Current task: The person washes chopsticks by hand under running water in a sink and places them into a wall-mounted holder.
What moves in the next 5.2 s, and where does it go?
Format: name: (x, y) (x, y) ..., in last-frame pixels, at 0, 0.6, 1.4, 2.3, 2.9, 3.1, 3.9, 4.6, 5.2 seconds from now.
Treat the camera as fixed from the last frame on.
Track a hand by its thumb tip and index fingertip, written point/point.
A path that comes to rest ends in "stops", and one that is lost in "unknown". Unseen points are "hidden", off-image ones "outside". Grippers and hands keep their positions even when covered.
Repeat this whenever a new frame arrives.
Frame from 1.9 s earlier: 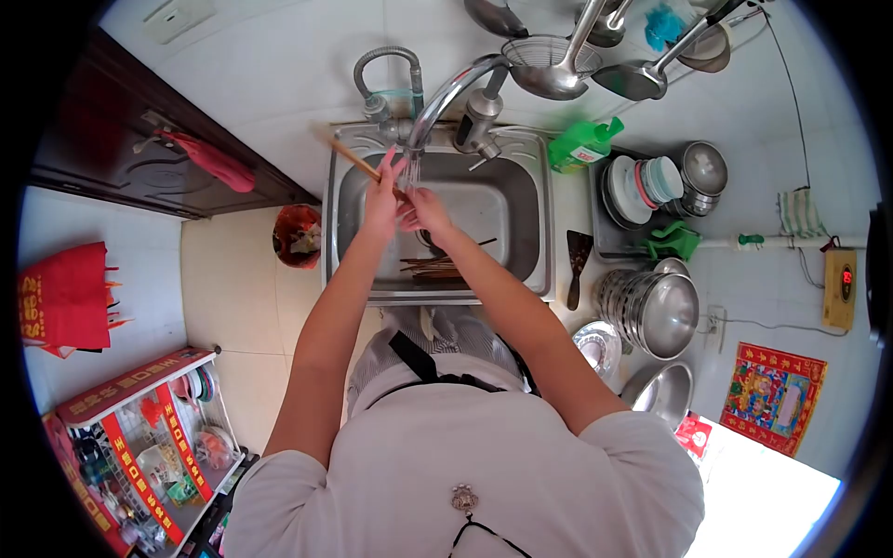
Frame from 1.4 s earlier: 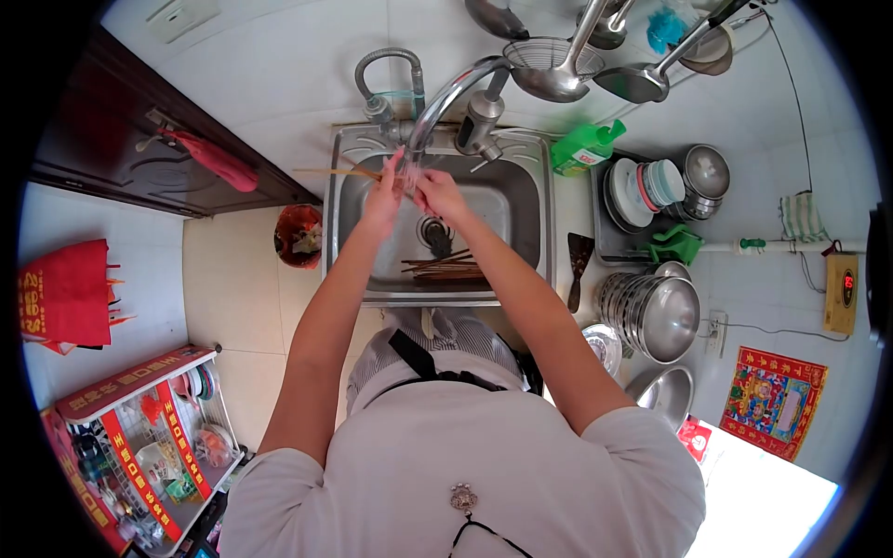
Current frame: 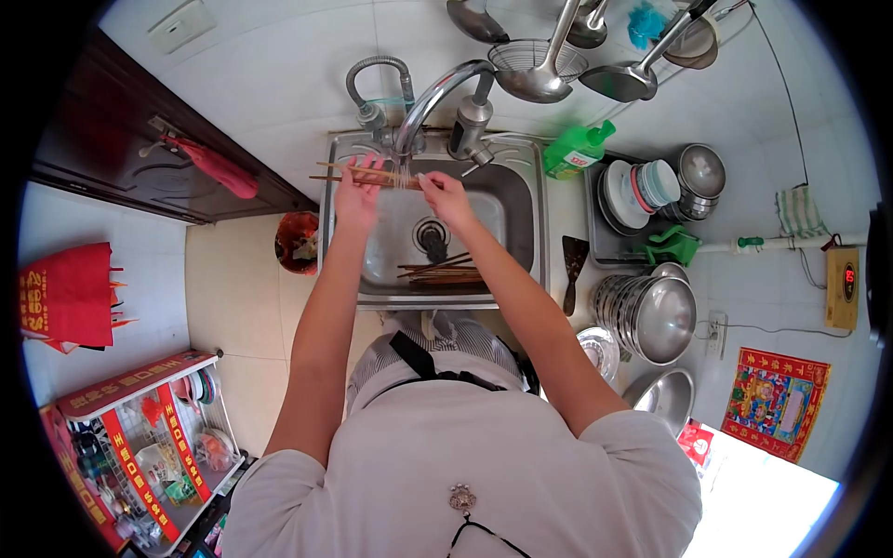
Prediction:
bunch of brown wooden chopsticks: (380, 177) (424, 207) (431, 192) (431, 192) (390, 194) (385, 201) (366, 225) (359, 228) (375, 201)
left hand: (343, 165)/(359, 156) (381, 170)/(397, 172) (405, 175)/(414, 182) (419, 175)/(432, 179) (395, 199)/(403, 209) (387, 210)/(394, 223) (345, 238)/(345, 256) (346, 234)/(350, 251) (384, 201)/(394, 204)
right hand: (420, 180)/(416, 187) (440, 217)/(442, 224) (446, 220)/(452, 221) (442, 224)/(446, 227) (403, 186)/(397, 185) (414, 161)/(406, 171) (409, 182)/(402, 191) (386, 187)/(386, 199) (395, 190)/(393, 198)

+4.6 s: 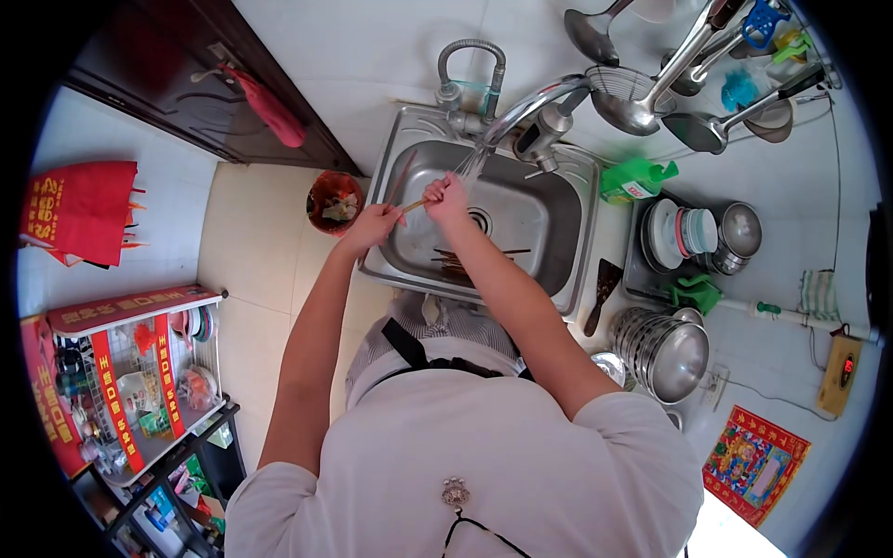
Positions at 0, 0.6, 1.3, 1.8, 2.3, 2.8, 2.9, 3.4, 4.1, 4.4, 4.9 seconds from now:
bunch of brown wooden chopsticks: (414, 205) (437, 182) (468, 184) (471, 183) (464, 188) (468, 182) (469, 181) (468, 184) (505, 224) (579, 208) hidden
left hand: (402, 208)/(402, 226) (447, 184)/(455, 189) (467, 200)/(462, 203) (467, 208)/(472, 202) (459, 200)/(464, 194) (461, 194)/(461, 186) (461, 194)/(461, 185) (466, 194)/(464, 184) (505, 232)/(506, 223) (566, 227)/(575, 216) unknown
right hand: (448, 170)/(446, 182) (460, 176)/(455, 183) (465, 182)/(457, 174) (464, 175)/(463, 177) (464, 167)/(454, 168) (473, 171)/(472, 168) (476, 174)/(475, 171) (472, 173)/(470, 170) (507, 202)/(517, 209) (600, 185)/(600, 196) unknown

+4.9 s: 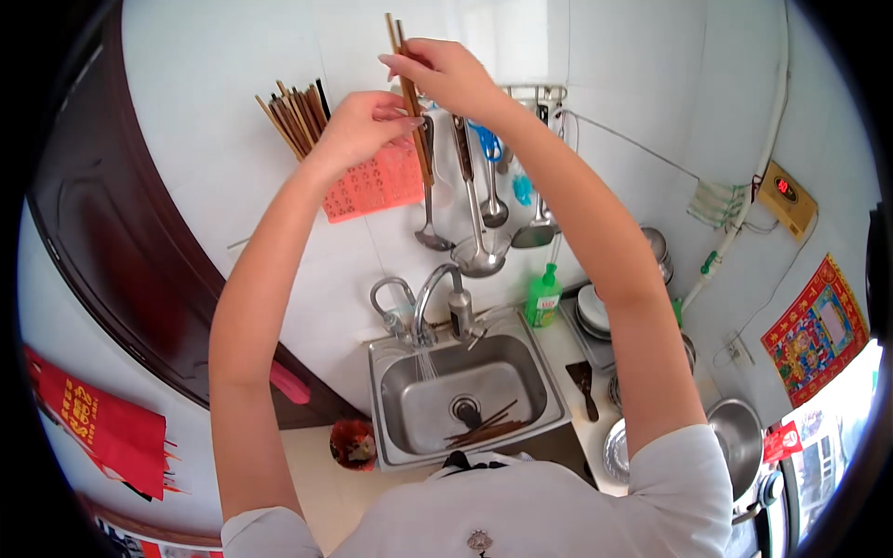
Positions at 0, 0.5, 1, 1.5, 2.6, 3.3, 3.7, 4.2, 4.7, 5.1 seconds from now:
bunch of brown wooden chopsticks: (410, 98) (346, 69) (346, 118) hidden hidden hidden hidden hidden hidden hidden
left hand: (416, 123)/(415, 115) (351, 81)/(350, 84) (325, 84)/(330, 70) (341, 117)/(367, 85) (443, 429)/(442, 415) (469, 442)/(465, 436) (458, 438)/(456, 435) (433, 411)/(439, 414) (404, 413)/(412, 412) (408, 406)/(415, 406)
right hand: (392, 63)/(409, 77) (325, 42)/(345, 49) (341, 121)/(354, 123) (359, 127)/(364, 111) (482, 419)/(482, 410) (493, 426)/(489, 420) (490, 425)/(490, 427) (454, 424)/(455, 430) (479, 440)/(479, 438) (468, 419)/(470, 420)

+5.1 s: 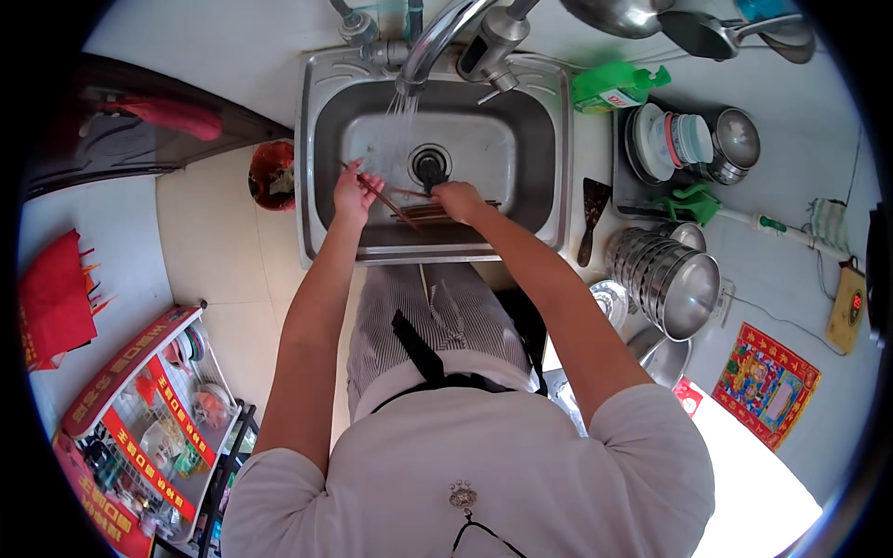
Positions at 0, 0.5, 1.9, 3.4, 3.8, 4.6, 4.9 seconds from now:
bunch of reddish-brown chopsticks: (382, 197) (398, 161) (401, 142) (382, 110) (364, 112) (350, 102) (361, 89)
left hand: (352, 164)/(363, 163) (395, 136)/(402, 125) (403, 126)/(405, 116) (358, 90)/(361, 79) (382, 116)/(381, 104) (360, 93)/(394, 87) (375, 91)/(408, 88)
right hand: (435, 199)/(437, 198) (410, 167)/(408, 170) (410, 117)/(398, 107) (420, 140)/(415, 149) (412, 135)/(406, 145) (371, 127)/(368, 102) (385, 131)/(393, 102)

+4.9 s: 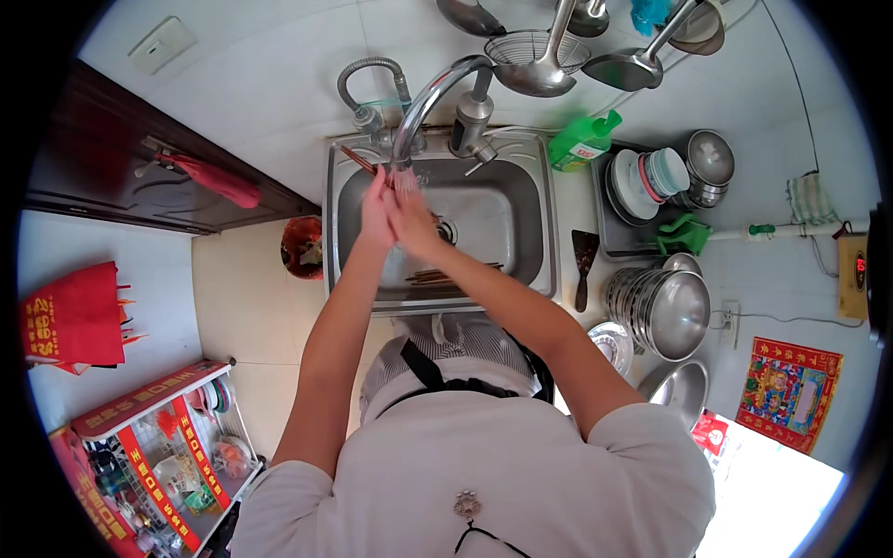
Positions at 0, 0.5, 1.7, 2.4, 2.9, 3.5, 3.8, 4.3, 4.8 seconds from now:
bunch of reddish-brown chopsticks: (370, 167) (385, 164) (365, 197) (353, 209) (352, 204) (361, 201) (392, 221) (405, 231) (402, 227)
left hand: (380, 168)/(405, 166) (390, 178)/(419, 168) (377, 189)/(381, 178) (367, 196)/(369, 193) (359, 189)/(369, 186) (377, 184)/(390, 185) (408, 211)/(417, 207) (415, 237)/(419, 244) (414, 224)/(420, 224)
right hand: (388, 199)/(394, 177) (405, 192)/(416, 172) (426, 186)/(421, 189) (398, 184)/(398, 188) (400, 205)/(399, 207) (398, 200)/(397, 196) (403, 181)/(398, 186) (396, 173)/(391, 189) (400, 183)/(395, 197)

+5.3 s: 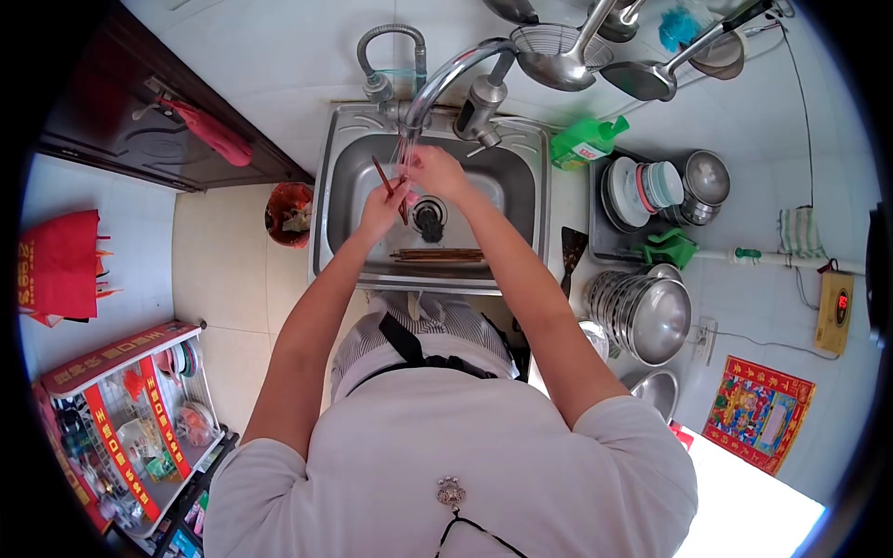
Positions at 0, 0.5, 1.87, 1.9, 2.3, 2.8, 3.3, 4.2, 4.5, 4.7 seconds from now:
bunch of reddish-brown chopsticks: (392, 190) (401, 179) (383, 182) (386, 181) (394, 175) (392, 185) (388, 163) (400, 160) (408, 185) (424, 189)
left hand: (408, 186)/(412, 189) (407, 181)/(414, 180) (397, 199)/(379, 190) (398, 200)/(381, 190) (409, 193)/(393, 186) (411, 196)/(398, 186) (401, 161)/(393, 148) (400, 150)/(417, 154) (381, 151)/(400, 153) (398, 153)/(417, 161)
right hand: (400, 170)/(409, 164) (408, 161)/(406, 152) (391, 161)/(405, 163) (391, 160)/(404, 164) (408, 144)/(414, 150) (395, 177)/(407, 172) (428, 188)/(410, 199) (430, 187)/(422, 196) (443, 206)/(435, 213) (452, 207)/(444, 214)

